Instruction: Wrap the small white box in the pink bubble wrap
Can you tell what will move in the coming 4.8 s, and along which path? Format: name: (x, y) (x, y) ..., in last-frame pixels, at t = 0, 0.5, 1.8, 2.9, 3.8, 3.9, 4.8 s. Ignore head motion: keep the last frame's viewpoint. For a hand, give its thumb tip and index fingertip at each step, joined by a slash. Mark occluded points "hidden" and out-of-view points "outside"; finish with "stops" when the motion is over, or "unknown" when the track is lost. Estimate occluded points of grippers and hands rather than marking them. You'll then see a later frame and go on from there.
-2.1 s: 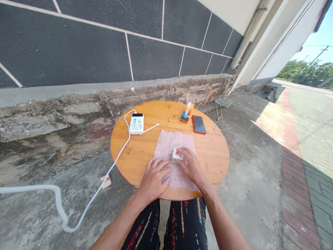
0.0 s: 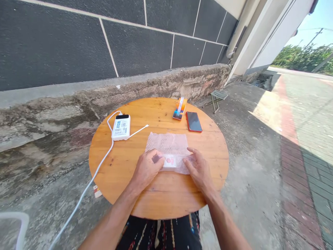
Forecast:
small white box: (170, 161) (170, 164) (163, 165) (167, 168) hidden hidden hidden
left hand: (163, 158)/(163, 160) (160, 161)/(162, 165) (154, 168)/(148, 176) (161, 163)/(160, 163) (162, 161)/(161, 163) (165, 160)/(163, 163) (168, 170)/(174, 172)
right hand: (186, 159)/(187, 149) (185, 160)/(186, 150) (175, 170)/(167, 168) (175, 171)/(169, 168) (175, 170)/(169, 169) (174, 170)/(169, 169) (177, 168)/(168, 154)

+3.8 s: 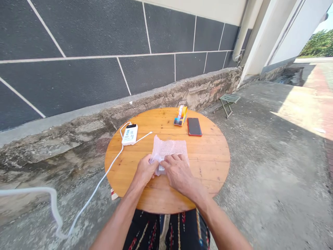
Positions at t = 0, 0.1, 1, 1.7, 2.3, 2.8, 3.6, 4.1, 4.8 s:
left hand: (158, 161)/(158, 163) (159, 160)/(159, 163) (161, 168)/(167, 170) (161, 168)/(165, 172) (160, 169)/(165, 173) stops
right hand: (168, 169)/(163, 168) (168, 169)/(163, 168) (170, 167)/(162, 154) (185, 168)/(190, 168) (178, 162)/(184, 170) (179, 163)/(184, 168) (178, 167)/(183, 176) (177, 168)/(183, 174) (180, 168)/(180, 165)

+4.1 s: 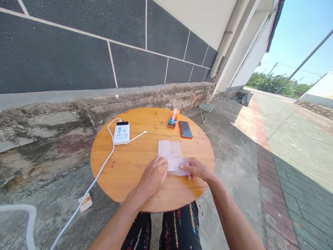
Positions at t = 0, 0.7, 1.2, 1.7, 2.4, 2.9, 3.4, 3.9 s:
left hand: (166, 168)/(169, 172) (166, 168)/(168, 173) (165, 169)/(169, 172) (164, 170)/(171, 170) (164, 169)/(169, 170) (164, 166)/(169, 162) (165, 169)/(169, 161) (164, 169)/(168, 166)
right hand: (179, 167)/(183, 172) (178, 167)/(179, 164) (176, 161)/(176, 154) (171, 170)/(172, 156) (175, 171)/(173, 159) (174, 174)/(168, 156) (177, 167)/(172, 154) (173, 151)/(169, 153)

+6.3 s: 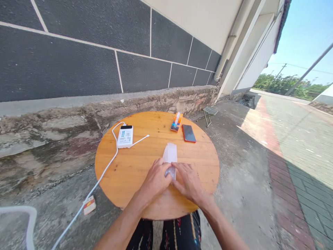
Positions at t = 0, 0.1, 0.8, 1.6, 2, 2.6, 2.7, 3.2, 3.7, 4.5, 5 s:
small white box: hidden hidden hidden (168, 180) (168, 179) (167, 173) (167, 172) (168, 172) (169, 173) (168, 167) (168, 167)
pink bubble wrap: (170, 160) (170, 160) (169, 164) (168, 168) (167, 170) (167, 167) (166, 167) (167, 166) (168, 171) (168, 166) (168, 167)
left hand: (167, 173)/(174, 171) (168, 173)/(173, 171) (168, 178)/(173, 177) (165, 180)/(169, 178) (164, 171)/(172, 171) (162, 165)/(167, 164) (163, 172)/(165, 163) (164, 173)/(170, 167) (165, 167)/(168, 164) (164, 163)/(166, 164) (164, 163)/(165, 165)
right hand: (173, 178)/(171, 166) (174, 177)/(171, 165) (174, 181)/(171, 168) (172, 186)/(168, 176) (173, 187)/(169, 176) (170, 173)/(168, 175) (169, 172)/(169, 173) (170, 180)/(166, 168) (169, 180)/(169, 175) (174, 166)/(172, 161) (177, 159)/(172, 158)

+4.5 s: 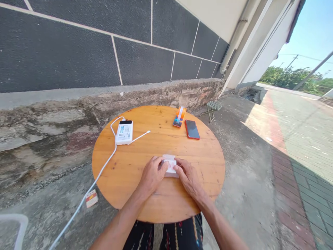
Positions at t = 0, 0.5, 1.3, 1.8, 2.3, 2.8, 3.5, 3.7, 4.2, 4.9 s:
left hand: (166, 163)/(168, 163) (165, 163)/(166, 164) (167, 163)/(166, 164) (165, 164)/(165, 159) (165, 163)/(164, 154) (163, 163)/(166, 158) (164, 164)/(166, 158) (163, 164)/(165, 160) (168, 171)/(168, 156) (158, 163)/(158, 152)
right hand: (176, 166)/(174, 160) (180, 159)/(174, 156) (173, 150)/(170, 151) (173, 149)/(168, 145) (172, 162)/(168, 158) (182, 201)/(167, 192) (170, 176)/(174, 157) (170, 178)/(175, 157) (170, 180)/(176, 157) (173, 174)/(175, 157)

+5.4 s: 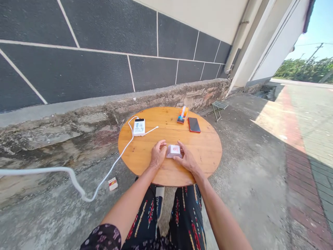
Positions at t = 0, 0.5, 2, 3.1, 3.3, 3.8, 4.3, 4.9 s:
right hand: (174, 157)/(178, 141) (173, 156)/(176, 142) (172, 156)/(176, 142) (226, 192)/(227, 194) (233, 203)/(237, 210) (241, 207)/(243, 213) (230, 202)/(232, 205) (214, 188)/(213, 186)

